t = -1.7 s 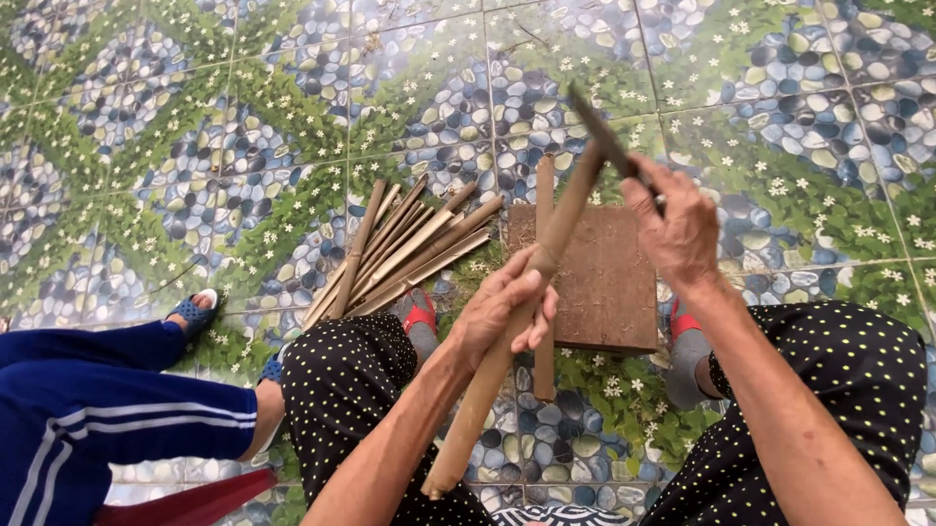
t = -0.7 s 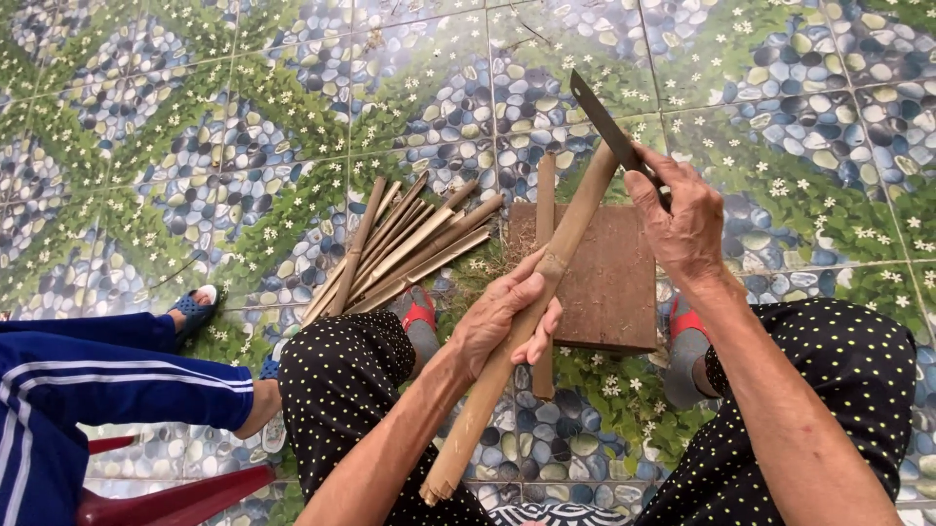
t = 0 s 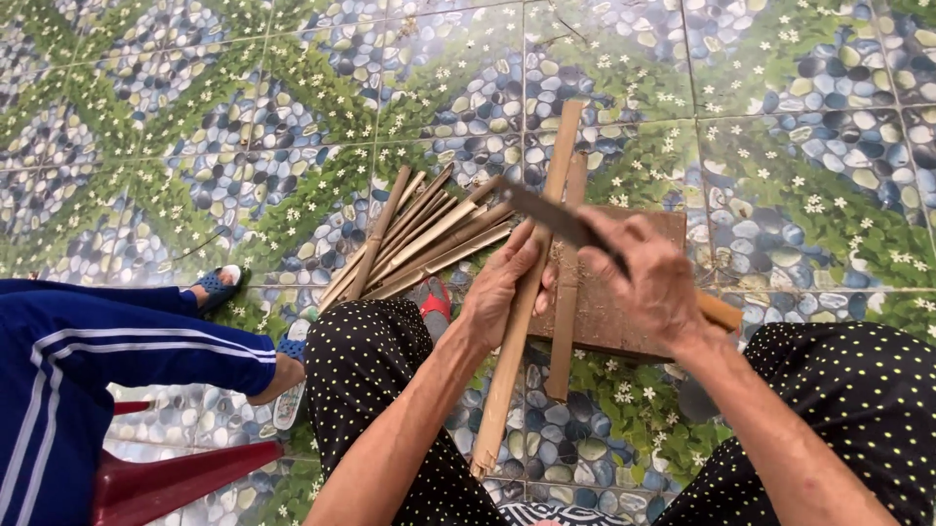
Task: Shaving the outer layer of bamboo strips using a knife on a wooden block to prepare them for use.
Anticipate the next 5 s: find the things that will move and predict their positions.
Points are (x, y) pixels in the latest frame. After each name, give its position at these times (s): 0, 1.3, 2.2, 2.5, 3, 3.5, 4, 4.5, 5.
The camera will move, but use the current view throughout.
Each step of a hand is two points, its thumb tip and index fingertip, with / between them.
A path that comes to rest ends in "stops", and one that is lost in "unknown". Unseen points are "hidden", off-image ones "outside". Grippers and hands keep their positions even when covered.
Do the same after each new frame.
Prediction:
bamboo strip: (526, 286) (531, 294) (534, 288) (544, 299) (538, 311) (530, 281) (526, 283) stops
knife with orange wooden handle: (617, 256) (635, 237) (614, 255) (667, 218) (689, 209) (601, 270) (596, 272) (596, 275) (601, 263)
left hand: (534, 242)/(543, 215) (558, 269)/(561, 232) (554, 271)/(554, 236) (569, 288)/(580, 241) (568, 294)/(580, 249) (545, 270)/(556, 262) (546, 272)/(548, 245) (549, 270)/(554, 283) (545, 266)/(536, 237)
right hand: (584, 254)/(583, 212) (601, 227)/(604, 199) (583, 251)/(582, 217) (631, 205)/(640, 176) (657, 192)/(665, 172) (561, 265)/(561, 228) (560, 267)/(557, 233) (553, 272)/(550, 235) (569, 257)/(565, 229)

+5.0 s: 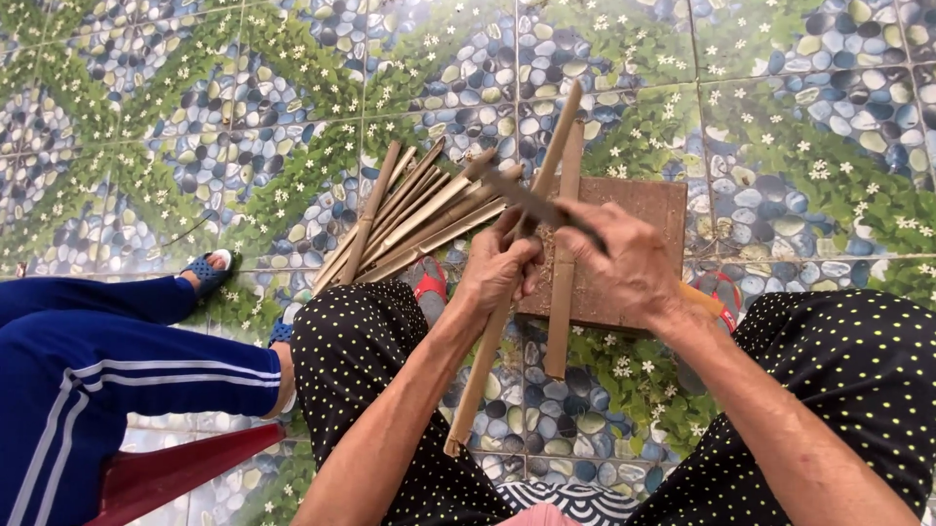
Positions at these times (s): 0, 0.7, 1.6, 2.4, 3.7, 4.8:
bamboo strip: (515, 266) (554, 228) (494, 218) stops
knife with orange wooden handle: (597, 240) (693, 168) (619, 264) (592, 282) (599, 285) (588, 283)
left hand: (538, 244)/(529, 213) (547, 232)/(575, 208) (525, 220)/(523, 210) (491, 200)/(492, 191) (520, 221)/(510, 214) (509, 211)/(498, 213)
right hand: (563, 234)/(558, 204) (735, 119)/(673, 160) (632, 214)/(598, 235) (585, 240)/(581, 258) (577, 243)/(579, 269) (583, 245)/(575, 268)

